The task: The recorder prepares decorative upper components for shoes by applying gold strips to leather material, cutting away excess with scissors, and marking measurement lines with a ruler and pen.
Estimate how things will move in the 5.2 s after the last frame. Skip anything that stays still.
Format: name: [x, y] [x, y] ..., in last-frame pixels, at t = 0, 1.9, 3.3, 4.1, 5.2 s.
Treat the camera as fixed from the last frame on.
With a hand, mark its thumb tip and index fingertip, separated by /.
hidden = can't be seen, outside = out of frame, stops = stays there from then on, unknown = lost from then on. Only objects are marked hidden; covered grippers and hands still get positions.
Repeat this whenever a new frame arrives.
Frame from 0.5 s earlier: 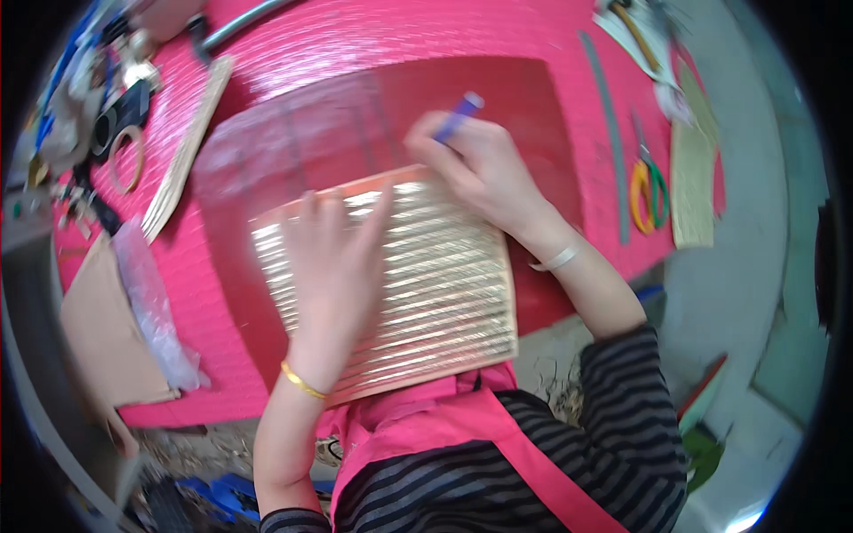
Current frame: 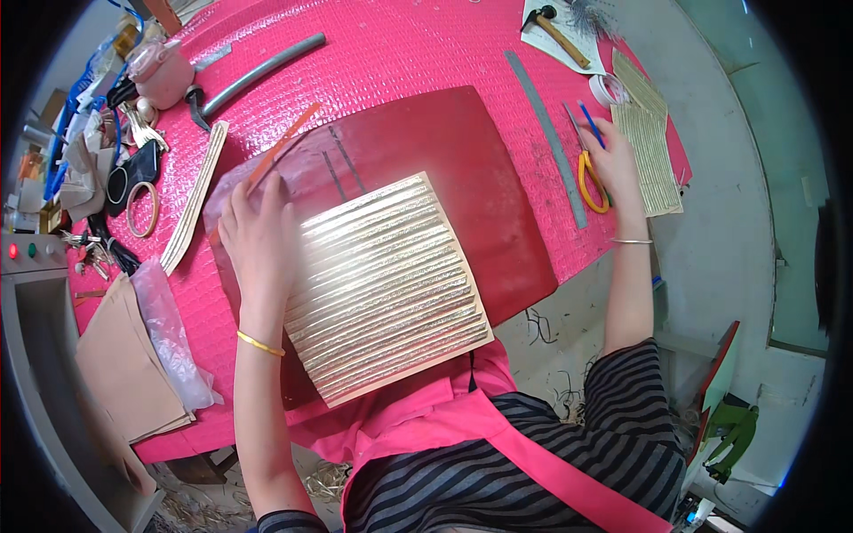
steel ruler: [552, 136] [405, 244] [405, 243] [404, 245] hidden
blue pen: [592, 125] [498, 333] [495, 337] [492, 347] [396, 124]
thin pink template strip: [269, 157] [255, 171] stops
right hand: [581, 130]/[580, 124] [483, 336]/[488, 340] [484, 340]/[486, 339] [479, 344]/[486, 346] [369, 129]/[371, 138]

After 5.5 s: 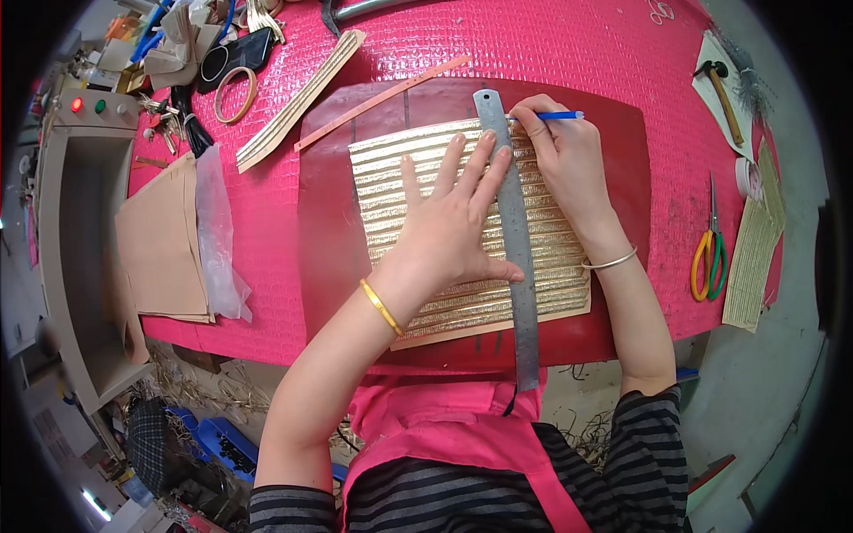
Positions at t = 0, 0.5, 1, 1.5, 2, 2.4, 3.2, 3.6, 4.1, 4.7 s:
blue pen: [549, 116] [593, 342] [548, 106] [563, 268] [555, 115] [574, 305] [554, 113] [586, 303] [583, 331] [563, 111]
right hand: [518, 113]/[517, 114] [560, 312]/[557, 311] [518, 101]/[515, 105] [540, 246]/[537, 245] [526, 108]/[521, 111] [549, 276]/[545, 272] [524, 113]/[519, 115] [554, 285]/[551, 284] [556, 311]/[550, 315] [532, 107]/[521, 112]

